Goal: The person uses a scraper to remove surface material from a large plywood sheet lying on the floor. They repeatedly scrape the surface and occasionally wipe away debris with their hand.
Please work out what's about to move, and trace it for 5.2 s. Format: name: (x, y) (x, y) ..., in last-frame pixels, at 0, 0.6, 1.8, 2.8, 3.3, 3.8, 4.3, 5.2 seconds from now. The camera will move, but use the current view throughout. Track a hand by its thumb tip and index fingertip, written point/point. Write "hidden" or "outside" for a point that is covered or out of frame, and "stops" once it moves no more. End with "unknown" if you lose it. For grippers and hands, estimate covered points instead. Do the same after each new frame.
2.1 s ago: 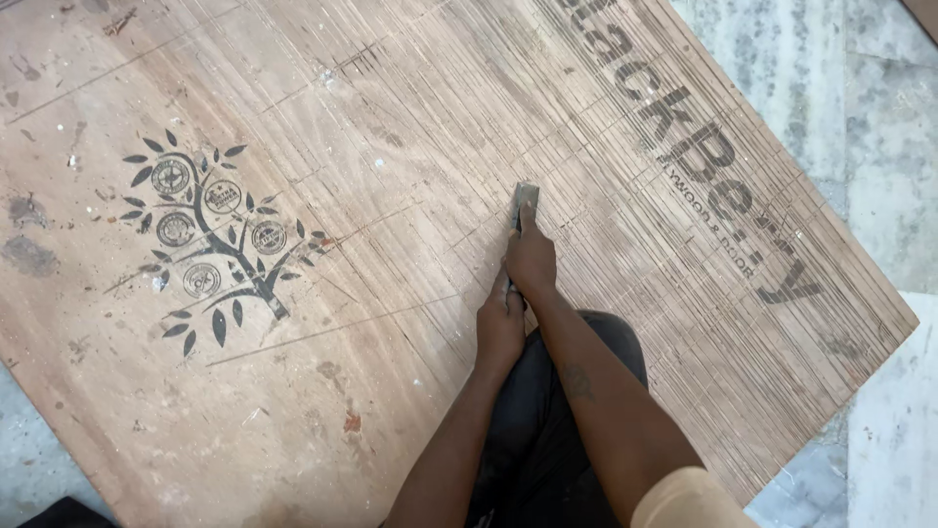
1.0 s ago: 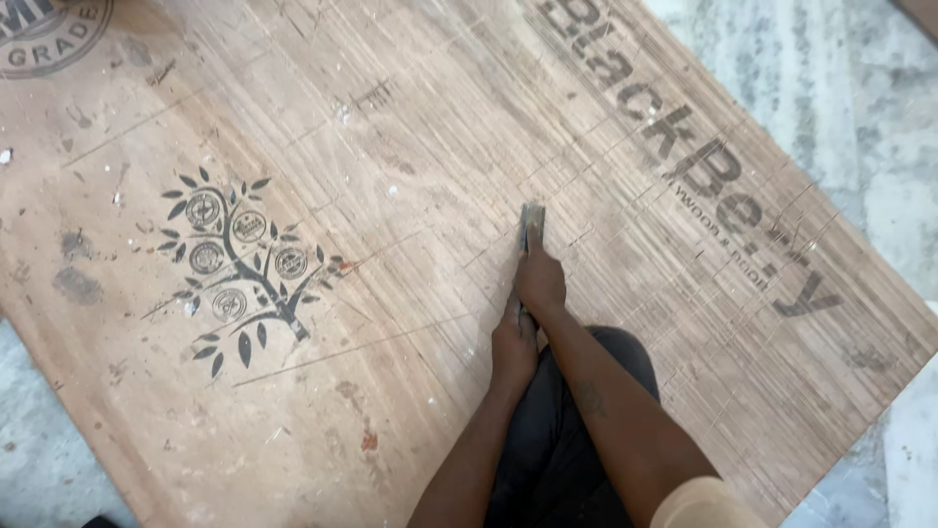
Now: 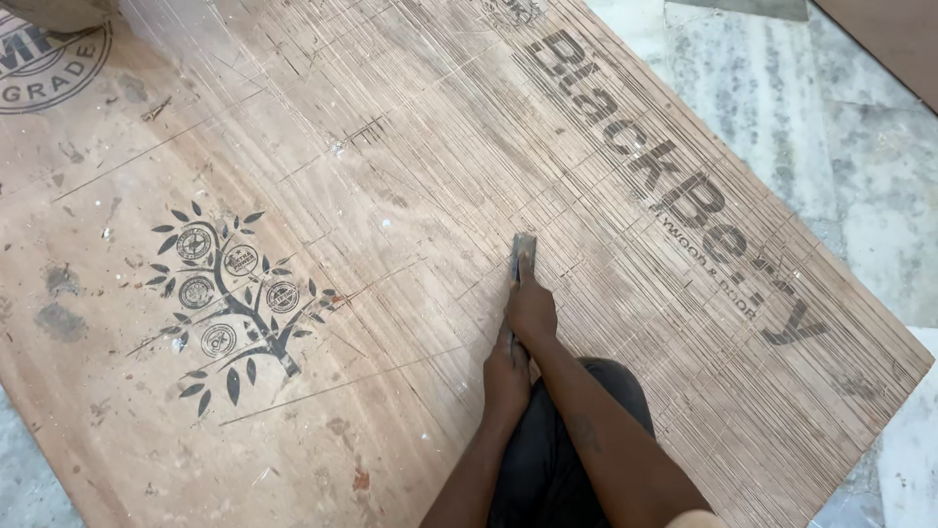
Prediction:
chisel with red and blue handle: (520, 296) (516, 281) (456, 311) (461, 312) (509, 337) (444, 332) (438, 339) (370, 313)
left hand: (515, 328)/(508, 298) (513, 326)/(506, 302) (462, 356)/(451, 333) (461, 374)/(443, 354) (504, 377)/(486, 361) (454, 372)/(445, 359) (457, 367)/(450, 359) (384, 336)/(394, 329)
right hand: (513, 275)/(528, 245) (513, 273)/(525, 244) (523, 229)/(532, 228) (376, 346)/(390, 337) (386, 343)/(388, 331) (404, 293)/(408, 286) (405, 317)/(412, 293) (384, 342)/(381, 303)

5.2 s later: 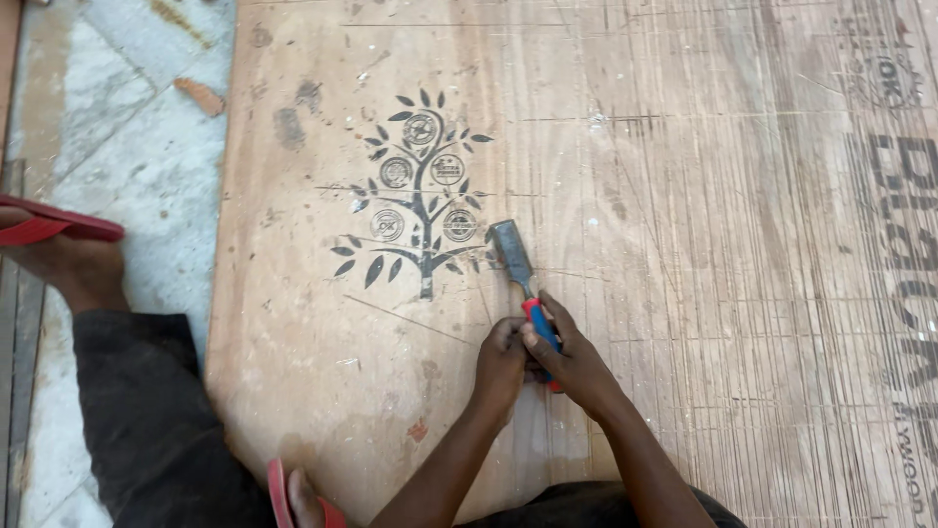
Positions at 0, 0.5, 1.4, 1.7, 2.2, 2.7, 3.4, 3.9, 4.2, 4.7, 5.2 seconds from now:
chisel with red and blue handle: (529, 298) (512, 306) (505, 283) (507, 287) (567, 254) (574, 239) (567, 246) (512, 330) (511, 337) (509, 335) (507, 330)
left hand: (528, 327)/(537, 326) (529, 348)/(512, 306) (521, 327)/(509, 286) (521, 330)/(511, 286) (502, 388)/(513, 329) (364, 202)/(319, 169) (432, 231)/(407, 191) (513, 344)/(532, 352) (513, 352)/(529, 358) (513, 348)/(526, 358) (507, 347)/(523, 355)
right hand: (528, 335)/(544, 296) (525, 348)/(529, 309) (515, 327)/(522, 292) (518, 329)/(522, 290) (565, 292)/(580, 269) (574, 275)/(592, 255) (568, 281)/(585, 260) (515, 364)/(521, 321) (514, 372)/(519, 327) stops

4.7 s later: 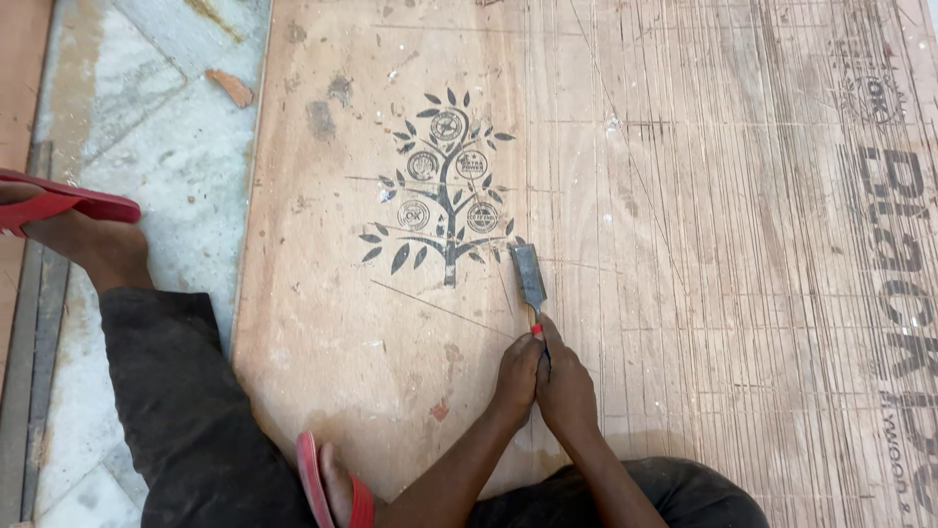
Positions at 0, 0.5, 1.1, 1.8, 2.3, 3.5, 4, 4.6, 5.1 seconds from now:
chisel with red and blue handle: (536, 321) (535, 316) (525, 307) (531, 311) (530, 308) (530, 324) (517, 431) outside hidden
left hand: (540, 334)/(553, 344) (534, 333)/(550, 341) (522, 330)/(539, 329) (526, 331)/(539, 343) (524, 336)/(536, 346) (526, 337)/(535, 352) (491, 423)/(494, 418) outside outside
right hand: (543, 350)/(546, 311) (540, 350)/(542, 309) (528, 349)/(531, 309) (532, 350)/(538, 312) (529, 347)/(534, 316) (529, 360)/(533, 322) (518, 469)/(500, 454) outside unknown

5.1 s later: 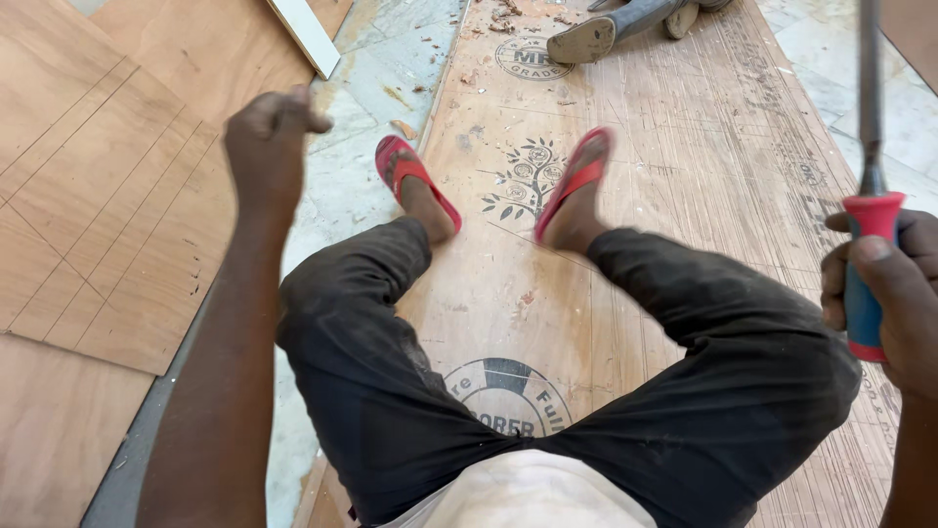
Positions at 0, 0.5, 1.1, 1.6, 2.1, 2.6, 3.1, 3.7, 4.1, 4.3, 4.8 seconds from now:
chisel with red and blue handle: (872, 173) (557, 106) (427, 52) (486, 140) (467, 164) (468, 166) (471, 172) (466, 171) (459, 132) (488, 134) (535, 164)
left hand: (301, 91)/(311, 118) (388, 301)/(381, 283) (389, 295)/(382, 298) (337, 223)/(323, 215) (478, 185)/(464, 171) (482, 179)/(465, 168) (486, 182)/(467, 172) (483, 170)/(472, 179) (447, 141)/(434, 133) (427, 166)/(432, 144) (414, 137)/(391, 117)
right hand: (860, 233)/(839, 222) (568, 132)/(582, 123) (445, 70)/(449, 56) (495, 151)/(489, 136) (476, 176)/(470, 159) (481, 181)/(473, 161) (482, 184)/(475, 164) (481, 185)/(474, 172) (464, 142)/(467, 137) (494, 145)/(498, 133) (540, 172)/(548, 172)

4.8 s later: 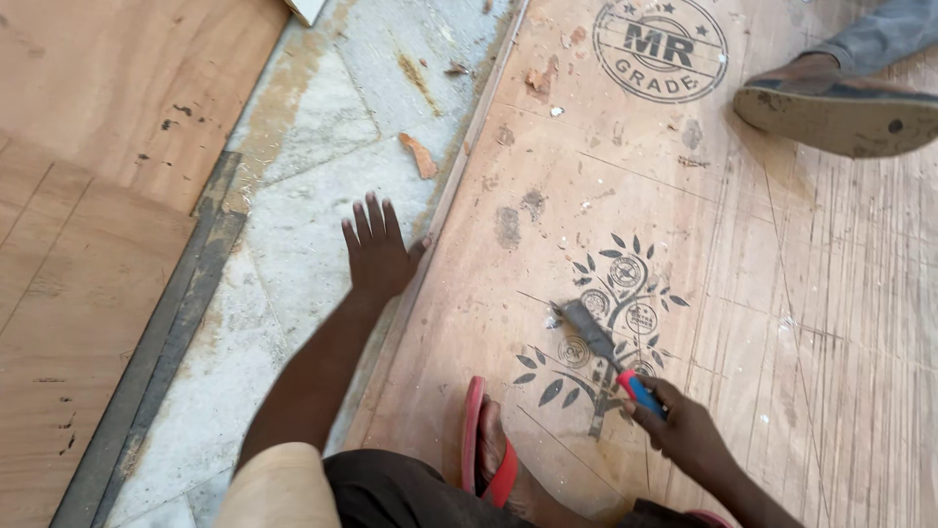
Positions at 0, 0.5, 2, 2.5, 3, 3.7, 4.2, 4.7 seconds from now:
chisel with red and blue handle: (619, 368) (720, 388) (869, 489) outside (741, 501) (564, 351) (553, 311) (554, 301)
left hand: (430, 251)/(397, 207) (540, 388)/(578, 345) (554, 355)/(543, 355) (583, 515)/(544, 499) outside (558, 385)/(567, 323) (553, 352)/(567, 295) (551, 367)/(566, 305)
right hand: (625, 404)/(637, 385) (736, 419)/(740, 412) outside/(888, 505) outside outside/(708, 499) (570, 378)/(576, 342) (566, 338)/(563, 314) (565, 348)/(556, 336)

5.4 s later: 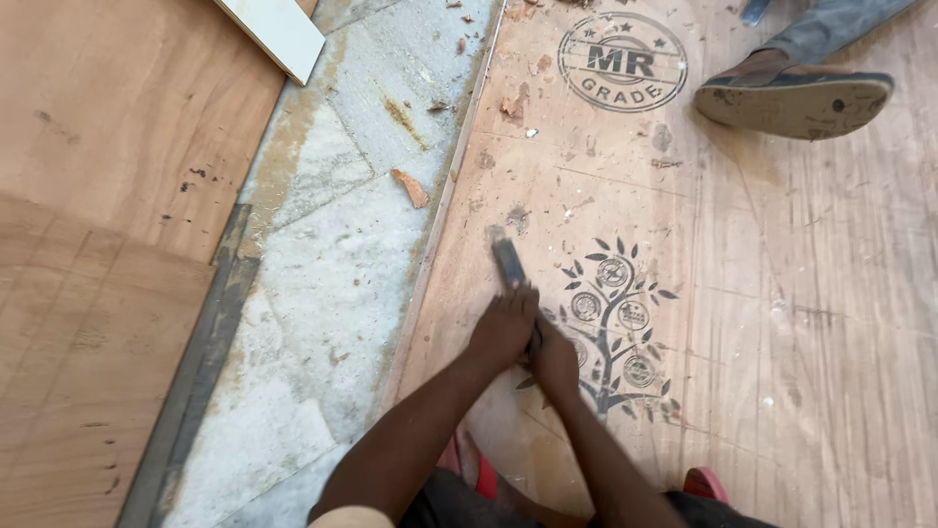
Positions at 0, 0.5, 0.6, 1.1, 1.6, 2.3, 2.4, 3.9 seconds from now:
chisel with red and blue handle: (522, 298) (514, 292) (514, 309) (511, 284) (520, 312) (525, 313) (523, 293) (510, 280)
left hand: (524, 341)/(530, 299) (516, 318)/(522, 286) (517, 319)/(521, 288) (513, 323)/(520, 293) (520, 324)/(529, 290) (522, 338)/(534, 299) (522, 341)/(532, 297) (510, 311)/(515, 279)
right hand: (536, 343)/(532, 325) (525, 324)/(521, 309) (521, 321)/(520, 302) (521, 321)/(518, 301) (526, 327)/(525, 306) (536, 339)/(535, 316) (537, 335)/(533, 314) (516, 309)/(516, 290)

